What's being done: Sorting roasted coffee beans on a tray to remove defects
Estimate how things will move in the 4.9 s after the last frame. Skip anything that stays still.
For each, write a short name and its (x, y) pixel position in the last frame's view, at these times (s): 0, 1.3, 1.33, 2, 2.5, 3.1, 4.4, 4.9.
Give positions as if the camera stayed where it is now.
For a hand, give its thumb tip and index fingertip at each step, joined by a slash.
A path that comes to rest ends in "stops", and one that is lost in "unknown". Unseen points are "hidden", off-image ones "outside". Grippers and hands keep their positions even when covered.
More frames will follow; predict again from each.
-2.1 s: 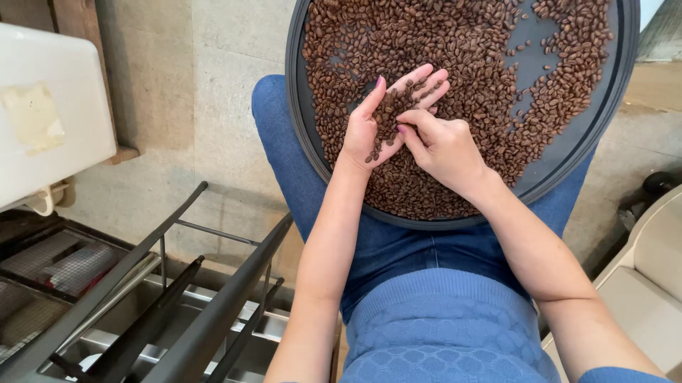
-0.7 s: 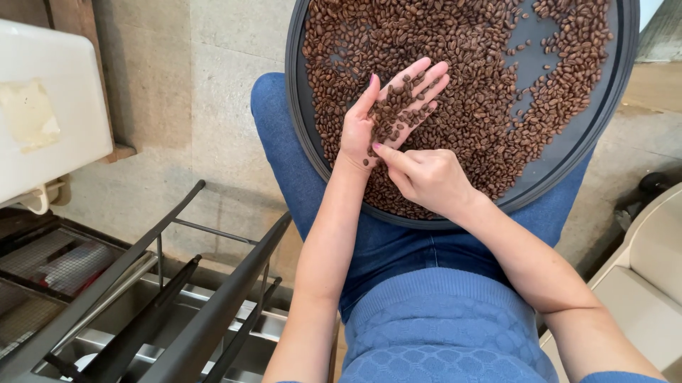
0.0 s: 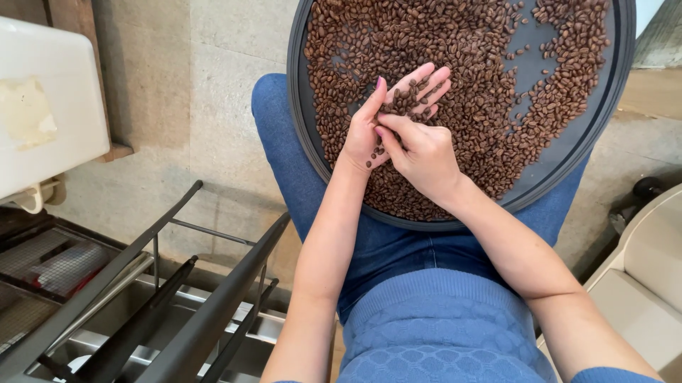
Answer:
right hand: (385, 129)/(381, 120) (428, 129)/(419, 99) (422, 132)/(414, 101) (409, 149)/(399, 133) (425, 132)/(419, 109) (393, 163)/(382, 148) (417, 140)/(414, 134) (404, 137)/(397, 127)

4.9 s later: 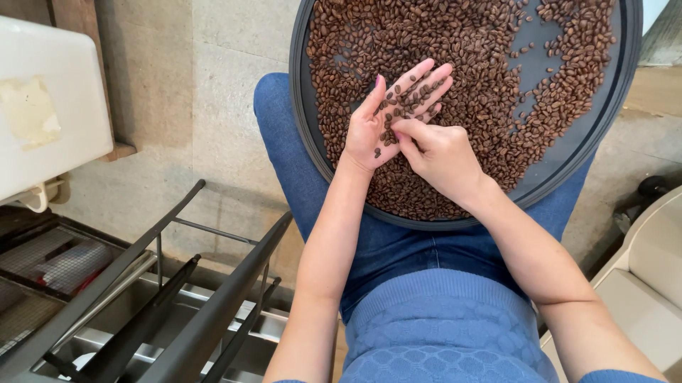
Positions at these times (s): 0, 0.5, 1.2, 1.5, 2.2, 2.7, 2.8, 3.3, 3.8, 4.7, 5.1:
left hand: (380, 78)/(430, 63) (379, 77)/(428, 64) (380, 77)/(431, 64) (381, 79)/(429, 64) (380, 77)/(429, 63) (379, 76)/(429, 63) (378, 77)/(429, 63) (379, 76)/(428, 62) (377, 75)/(425, 62) (393, 93)/(427, 62) (383, 79)/(432, 66)
right hand: (405, 136)/(398, 126) (399, 134)/(396, 132) (429, 125)/(418, 117) (418, 123)/(413, 112) (440, 112)/(437, 113) (474, 116)/(456, 107) (478, 113)/(462, 107) (447, 112)/(438, 107) (383, 159)/(381, 148) (439, 144)/(418, 138) (400, 122)/(396, 108)

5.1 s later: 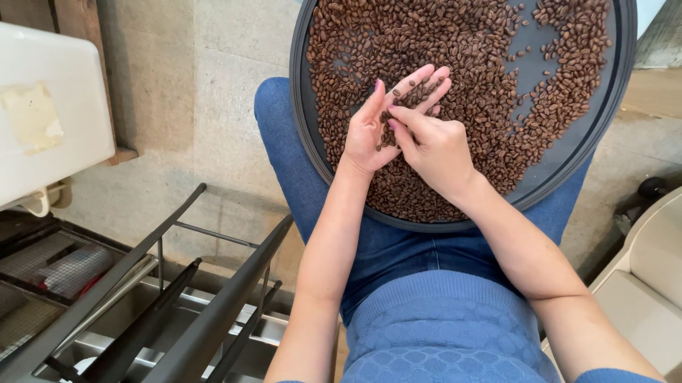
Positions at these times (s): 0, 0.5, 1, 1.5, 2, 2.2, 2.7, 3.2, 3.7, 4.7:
handful of roasted coffee beans: (394, 110) (396, 106) (397, 116) (391, 109) (379, 100) (379, 101) (392, 110) (390, 112) (388, 119) (390, 122)
left hand: (382, 82)/(431, 68) (382, 81)/(428, 66) (383, 80)/(427, 65) (383, 84)/(415, 60) (355, 75)/(392, 50) (351, 74)/(392, 50) (366, 77)/(415, 57) (367, 77)/(418, 58) (370, 79)/(421, 58) (371, 79)/(425, 63)
right hand: (399, 124)/(395, 111) (401, 121)/(396, 112) (425, 107)/(414, 108) (473, 113)/(466, 108) (449, 116)/(440, 110) (448, 115)/(439, 111) (422, 119)/(416, 86) (394, 155)/(379, 140) (415, 134)/(407, 119) (416, 129)/(408, 107)

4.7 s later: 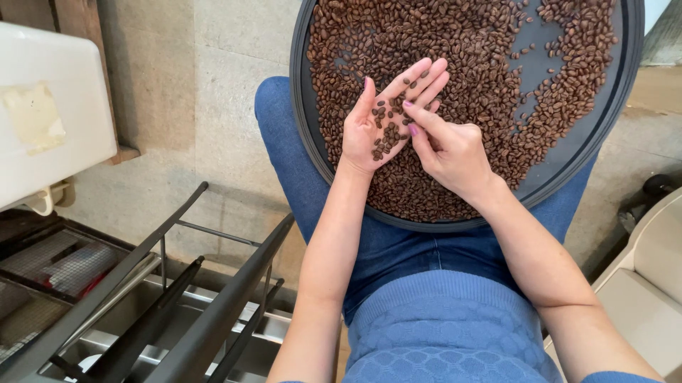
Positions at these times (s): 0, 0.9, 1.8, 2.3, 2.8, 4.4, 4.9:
left hand: (372, 77)/(426, 60) (373, 77)/(433, 65) (377, 79)/(433, 67) (375, 78)/(432, 68) (377, 79)/(436, 70) (379, 87)/(392, 53) (398, 101)/(404, 67)
right hand: (417, 128)/(409, 105) (436, 97)/(440, 70) (427, 98)/(424, 90) (442, 90)/(434, 97) (450, 88)/(447, 98) (579, 16)/outside (489, 87)/(460, 64)

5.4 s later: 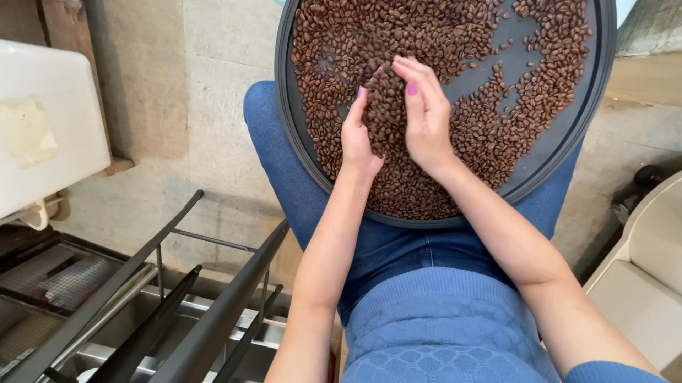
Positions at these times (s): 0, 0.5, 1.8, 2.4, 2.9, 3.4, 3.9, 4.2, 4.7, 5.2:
handful of roasted coffee beans: (386, 112) (401, 114) (395, 114) (394, 120) (394, 122) (395, 123) (396, 122) (395, 121) (392, 124) (386, 131)
left hand: (363, 91)/(386, 79) (382, 91)/(417, 74) (376, 90)/(415, 73) (376, 87)/(419, 72) (377, 89)/(421, 76) (375, 87)/(424, 75) (375, 87)/(423, 75) (374, 83)/(423, 71) (374, 86)/(422, 72) (381, 89)/(426, 74)
right hand: (408, 84)/(392, 66) (450, 88)/(440, 70) (379, 159)/(372, 144) (437, 110)/(436, 89) (433, 104)/(432, 84) (442, 92)/(436, 77) (438, 92)/(433, 79) (432, 99)/(428, 86) (417, 118)/(404, 117) (396, 122)/(385, 111)

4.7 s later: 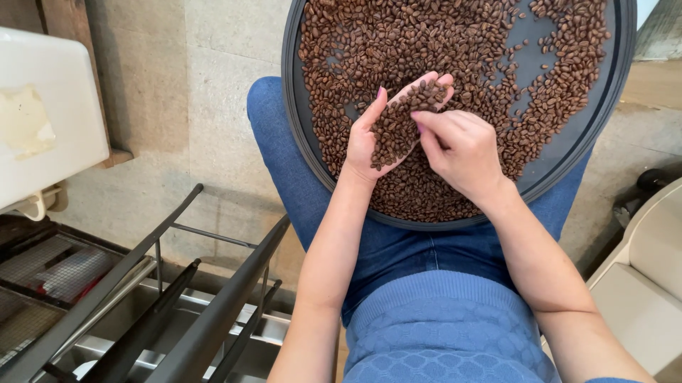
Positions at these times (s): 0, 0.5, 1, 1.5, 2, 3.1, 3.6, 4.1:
right hand: (425, 121)/(412, 118) (404, 123)/(394, 112) (404, 120)/(399, 112) (423, 112)/(415, 110) (460, 98)/(443, 95) (424, 131)/(419, 121) (416, 133)/(412, 125) (455, 122)/(439, 102)

